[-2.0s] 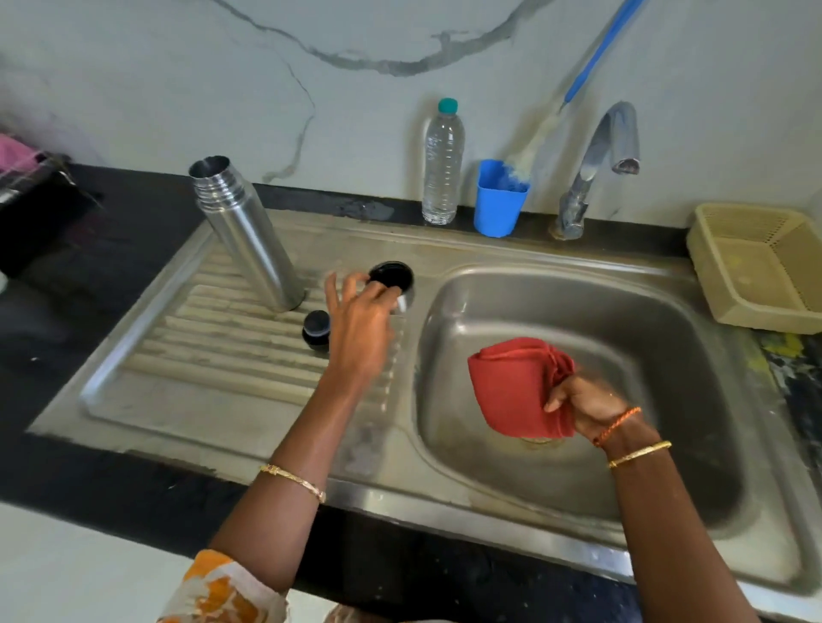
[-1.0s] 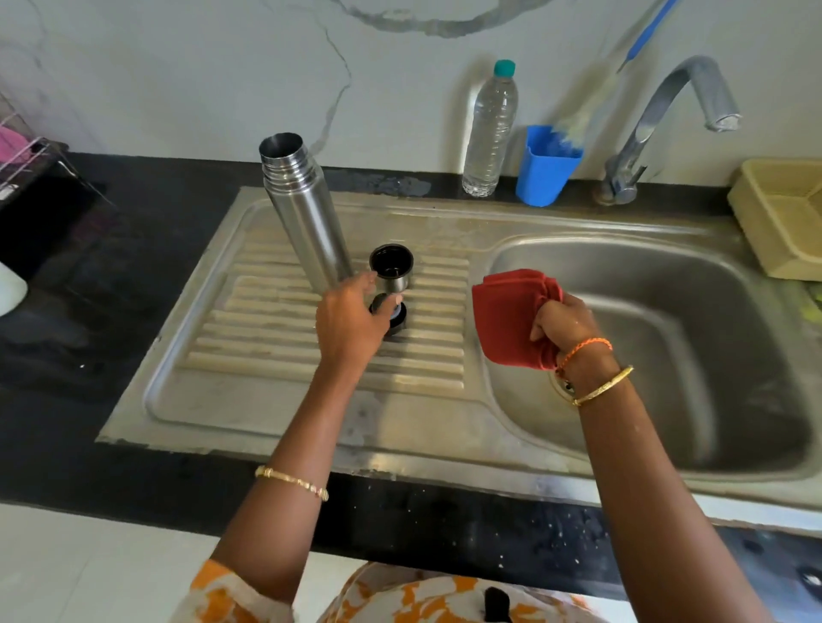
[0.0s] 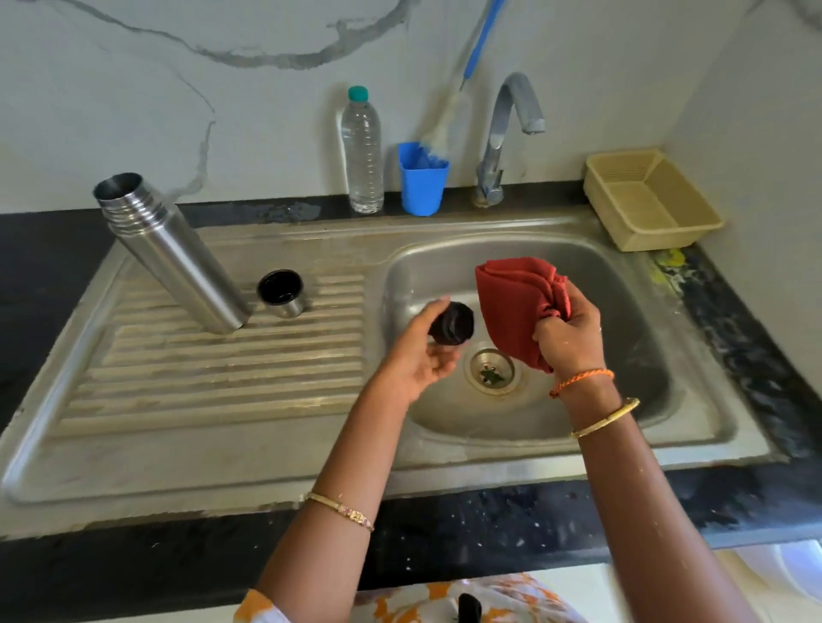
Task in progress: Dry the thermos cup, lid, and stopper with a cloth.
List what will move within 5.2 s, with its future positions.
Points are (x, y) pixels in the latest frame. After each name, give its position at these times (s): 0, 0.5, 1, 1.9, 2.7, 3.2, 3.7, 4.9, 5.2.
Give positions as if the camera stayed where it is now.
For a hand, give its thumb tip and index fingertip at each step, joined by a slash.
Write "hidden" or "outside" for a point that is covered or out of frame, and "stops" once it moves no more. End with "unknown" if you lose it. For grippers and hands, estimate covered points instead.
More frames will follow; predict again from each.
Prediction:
red cloth: (519, 308) (508, 315) (503, 296) (507, 282) (515, 283) (509, 310) (492, 285) (483, 298) (492, 302)
black thermos stopper: (451, 322) hidden hidden (491, 298) (496, 297) (486, 299) hidden (472, 311) (470, 317)
left hand: (448, 301)/(460, 328) (507, 329)/(502, 299) (498, 324)/(502, 297) (479, 259)/(468, 271) (461, 271)/(487, 279) (461, 279)/(471, 294) (469, 284)/(497, 287) (425, 254)/(464, 281) (425, 262)/(459, 287)
right hand: (540, 317)/(526, 275) (527, 334)/(501, 306) (518, 326)/(502, 281) (510, 296)/(490, 263) (523, 299)/(493, 267) (519, 320)/(498, 275) (512, 323)/(485, 283) (508, 323)/(475, 288) (508, 320)/(481, 290)

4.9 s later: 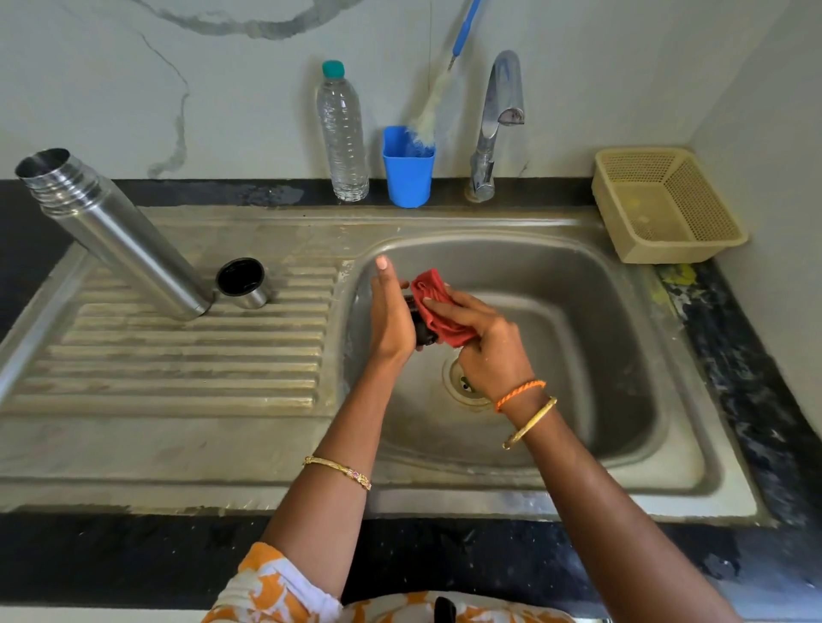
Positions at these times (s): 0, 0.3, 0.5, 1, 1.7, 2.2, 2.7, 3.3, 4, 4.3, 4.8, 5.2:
red cloth: (439, 308) (450, 312) (462, 325) (441, 332) (374, 337) (363, 348) (469, 321) (687, 176) (645, 189) (645, 191) (646, 187) (652, 193)
black thermos stopper: (420, 324) (420, 328) (409, 324) (347, 326) (222, 326) stops
left hand: (375, 255)/(421, 288) (377, 263)/(418, 293) (381, 261)/(416, 302) (364, 335)/(337, 313) (234, 320)/(211, 314) (240, 335)/(181, 316) (452, 315)/(450, 318) (638, 166)/(611, 176) (611, 190)/(595, 188) (619, 185)/(606, 186) (617, 183)/(607, 181) (591, 226)/(602, 204)
right hand: (465, 338)/(430, 296) (466, 334)/(439, 298) (485, 337)/(466, 291) (457, 363)/(447, 305) (378, 350)/(390, 318) (369, 343)/(369, 324) (480, 302)/(482, 304) (693, 168)/(702, 173) (655, 191)/(677, 170) (633, 215)/(633, 194) (644, 202)/(655, 188) (693, 186)/(686, 195)

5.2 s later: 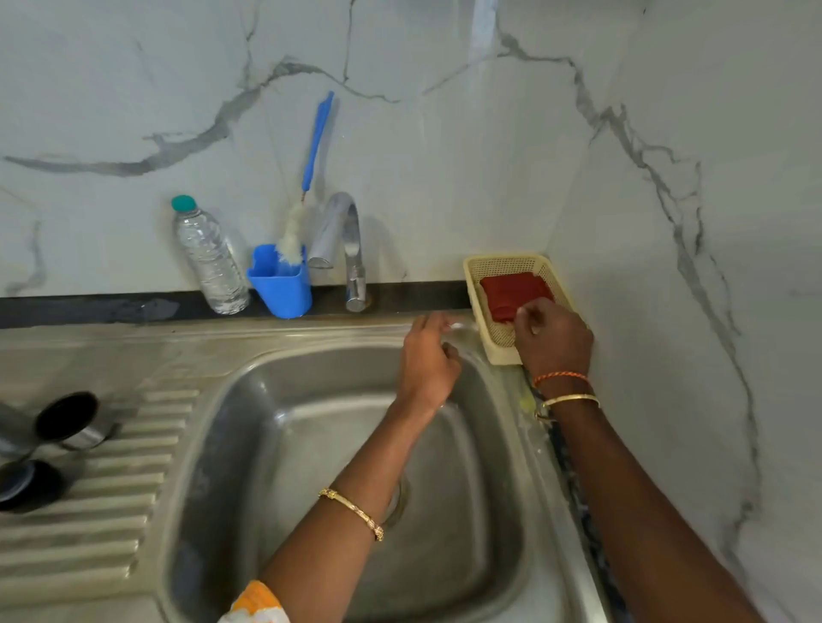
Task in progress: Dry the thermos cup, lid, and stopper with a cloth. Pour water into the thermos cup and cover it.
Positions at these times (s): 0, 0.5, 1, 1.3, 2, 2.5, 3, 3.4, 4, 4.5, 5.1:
clear plastic water bottle: (211, 259) (211, 259) (211, 259) (210, 257) (102, 284) (124, 524) outside outside outside outside outside
teal bottle cap: (182, 203) (182, 203) (182, 203) (183, 205) (33, 216) (61, 488) outside outside outside stops
left hand: (442, 345)/(451, 322) (301, 449)/(273, 409) (188, 300)/(158, 269) (221, 256)/(190, 238) (126, 303)/(75, 262) (107, 580)/(77, 514) outside outside outside outside outside
right hand: (525, 307)/(523, 314) (357, 448)/(374, 411) (181, 241)/(200, 236) (165, 212)/(195, 207) outside/(19, 200) outside/(59, 491) outside outside outside outside outside

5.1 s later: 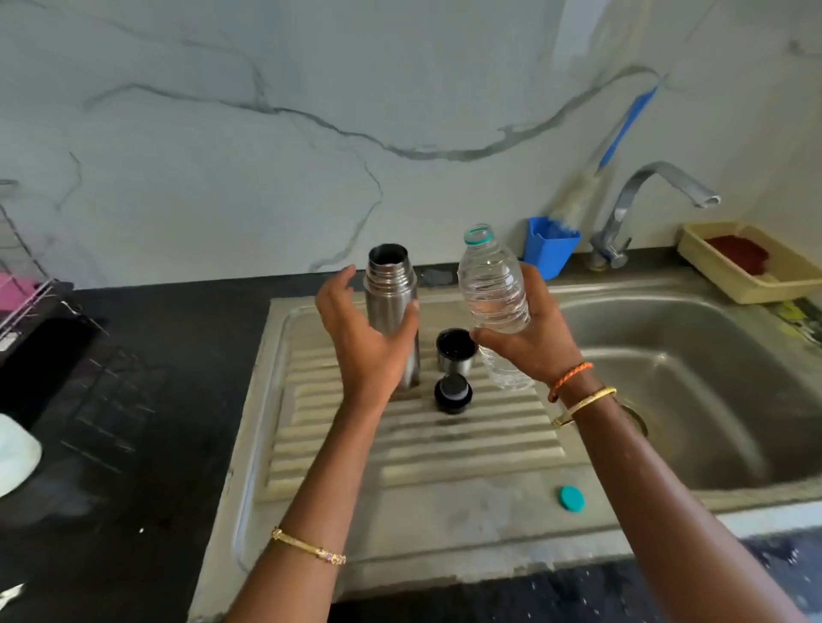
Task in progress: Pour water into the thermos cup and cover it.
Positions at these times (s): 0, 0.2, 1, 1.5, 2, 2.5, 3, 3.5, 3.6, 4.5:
clear plastic water bottle: (497, 310) (479, 281) (478, 253) (484, 246) (487, 247) (488, 245) (489, 242) (489, 240) stops
left hand: (416, 302)/(358, 267) (424, 312)/(365, 264) (420, 316)/(389, 277) stops
right hand: (473, 335)/(496, 274) (463, 308)/(471, 246) (473, 279)/(457, 214) (481, 273)/(459, 206) (483, 274)/(460, 208) (487, 271)/(460, 204) (489, 268)/(459, 204) (491, 265)/(459, 203) stops

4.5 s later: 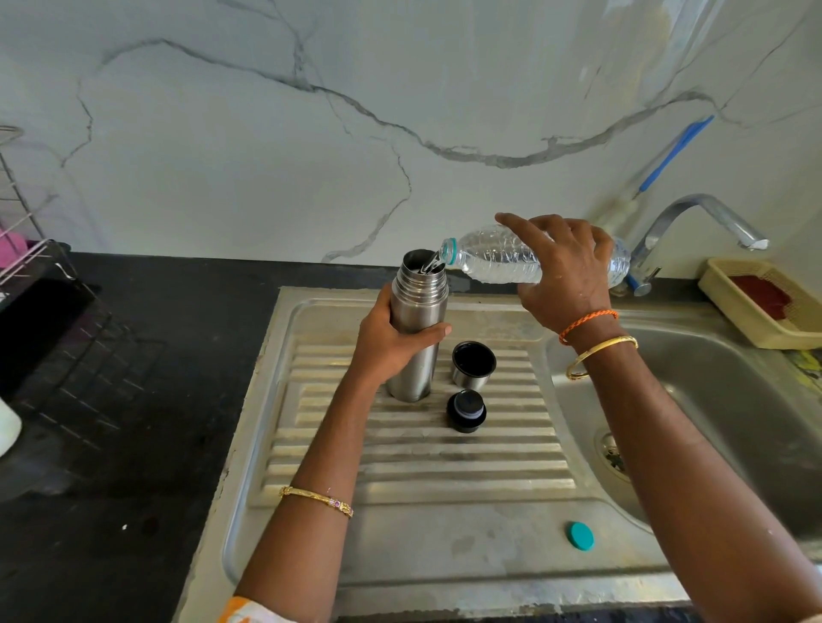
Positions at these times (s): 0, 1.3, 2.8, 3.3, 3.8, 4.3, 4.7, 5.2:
clear plastic water bottle: (536, 256) (538, 254) (539, 251) (540, 249) (541, 248) (541, 244) stops
right hand: (534, 283)/(507, 214) (536, 281)/(506, 216) (539, 276)/(506, 212) (542, 277)/(507, 213) (543, 274)/(506, 211) (543, 272)/(507, 209) (546, 269)/(506, 208) (548, 267)/(507, 206)

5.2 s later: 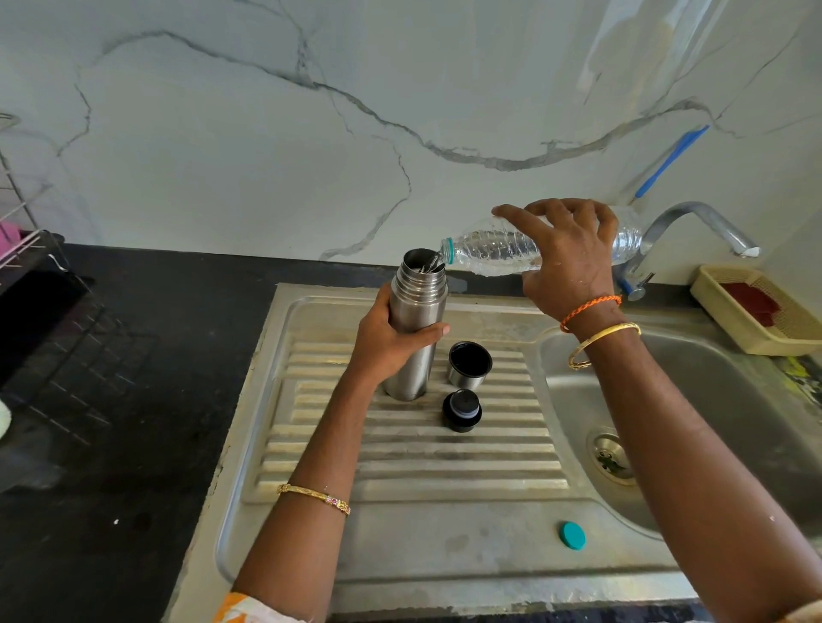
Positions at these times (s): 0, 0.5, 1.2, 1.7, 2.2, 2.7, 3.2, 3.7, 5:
clear plastic water bottle: (542, 241) (543, 236) (547, 226) (547, 210) (538, 197) (519, 179) (504, 166) (522, 230) (512, 446)
teal bottle cap: (572, 534) (572, 534) (572, 534) (572, 534) (572, 534) (572, 534) (572, 534) (572, 534) (578, 509)
left hand: (447, 331)/(416, 283) (447, 331)/(417, 285) (446, 331)/(418, 286) (448, 331)/(418, 284) (447, 332)/(417, 284) (447, 331)/(419, 287) (447, 332)/(419, 289) (447, 343)/(406, 288) (564, 441)/(532, 392)
right hand: (545, 268)/(507, 208) (548, 265)/(505, 205) (549, 251)/(504, 201) (557, 232)/(499, 189) (542, 217)/(487, 176) (518, 209)/(466, 181) (489, 202)/(448, 185) (529, 253)/(485, 189) (566, 513)/(560, 494)

